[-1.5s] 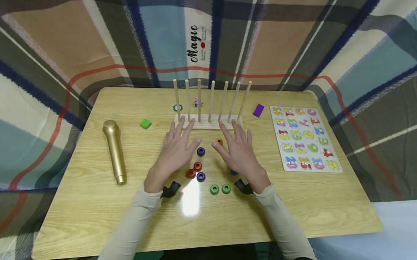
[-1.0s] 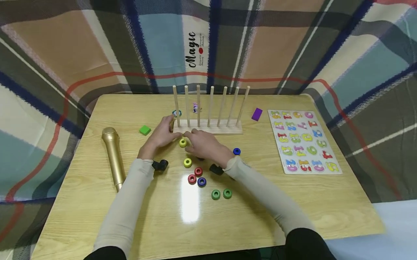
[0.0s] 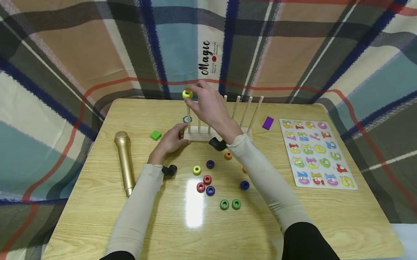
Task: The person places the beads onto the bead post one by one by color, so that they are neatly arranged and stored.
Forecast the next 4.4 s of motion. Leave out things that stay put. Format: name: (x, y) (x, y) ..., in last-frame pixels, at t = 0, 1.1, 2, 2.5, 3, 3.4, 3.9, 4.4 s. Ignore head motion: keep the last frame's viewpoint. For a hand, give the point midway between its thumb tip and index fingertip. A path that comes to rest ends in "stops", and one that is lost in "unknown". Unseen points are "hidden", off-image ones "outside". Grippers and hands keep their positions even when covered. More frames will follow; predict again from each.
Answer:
yellow ring bead: (188, 95) (189, 132) stops
yellow ring bead: (197, 170) (195, 158) (188, 97) (189, 129) stops
red ring bead: (207, 180) (207, 180) (207, 180) (207, 180) (207, 181) (209, 174) (200, 96) (199, 95)
right hand: (180, 94) (189, 158) (182, 97) (189, 130) (201, 182) (204, 174) (195, 99) (192, 96)

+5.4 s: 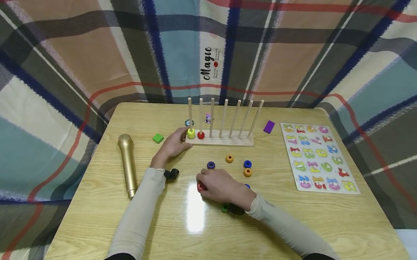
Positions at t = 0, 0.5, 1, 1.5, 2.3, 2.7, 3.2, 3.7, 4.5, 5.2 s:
red ring bead: (200, 187) (204, 105) (202, 101) (201, 132) stops
dark indigo ring bead: (211, 165) (211, 165) (211, 165) (211, 165) (212, 162) (218, 104) (214, 97) (213, 100) (211, 136) (211, 136)
dark indigo ring bead: (211, 193) (211, 193) (211, 193) (211, 193) (211, 193) (211, 193) (211, 193) (211, 193) (212, 193) (218, 103)
right hand: (195, 187) (197, 108) (195, 101) (199, 105) (206, 162) (212, 107) (208, 97) (207, 99) (208, 195) (212, 107)

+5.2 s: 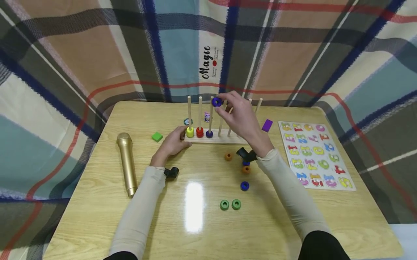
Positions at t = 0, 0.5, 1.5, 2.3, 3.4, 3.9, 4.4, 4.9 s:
dark indigo ring bead: (217, 102) (213, 98) (209, 131) stops
green ring bead: (237, 204) (237, 204) (236, 205) (231, 100) (220, 135) stops
green ring bead: (225, 205) (225, 205) (225, 205) (225, 205) (225, 205) (225, 179) (226, 101) (225, 101)
right hand: (211, 106) (207, 98) (230, 206) (227, 103) (213, 187) (218, 180) (221, 102) (219, 100)

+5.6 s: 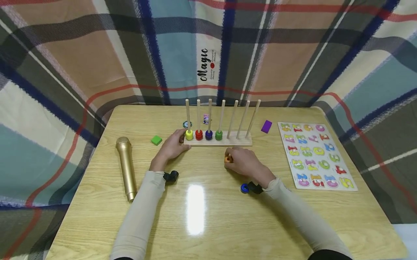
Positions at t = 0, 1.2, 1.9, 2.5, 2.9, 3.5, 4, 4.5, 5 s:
orange ring bead: (228, 159) (237, 100) (229, 137) stops
orange ring bead: (246, 171) (246, 171) (246, 171) (249, 155) (245, 106) (237, 99) (229, 134) stops
blue ring bead: (246, 164) (246, 164) (246, 164) (246, 164) (246, 164) (246, 164) (246, 164) (247, 163) (253, 109)
right hand: (222, 161) (230, 101) (241, 158) (245, 158) (240, 109) (233, 101) (236, 117) (238, 163) (246, 111)

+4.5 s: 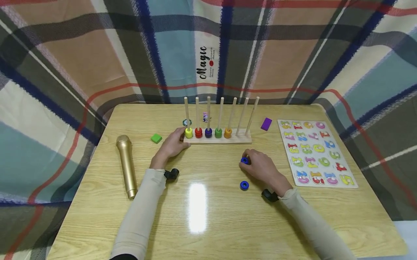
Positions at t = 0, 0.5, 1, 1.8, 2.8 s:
blue ring bead: (246, 160) (251, 107) (248, 97) (237, 135) (237, 135)
blue ring bead: (244, 186) (244, 186) (244, 186) (244, 186) (252, 107)
right hand: (237, 161) (245, 108) (242, 98) (237, 155) (247, 110)

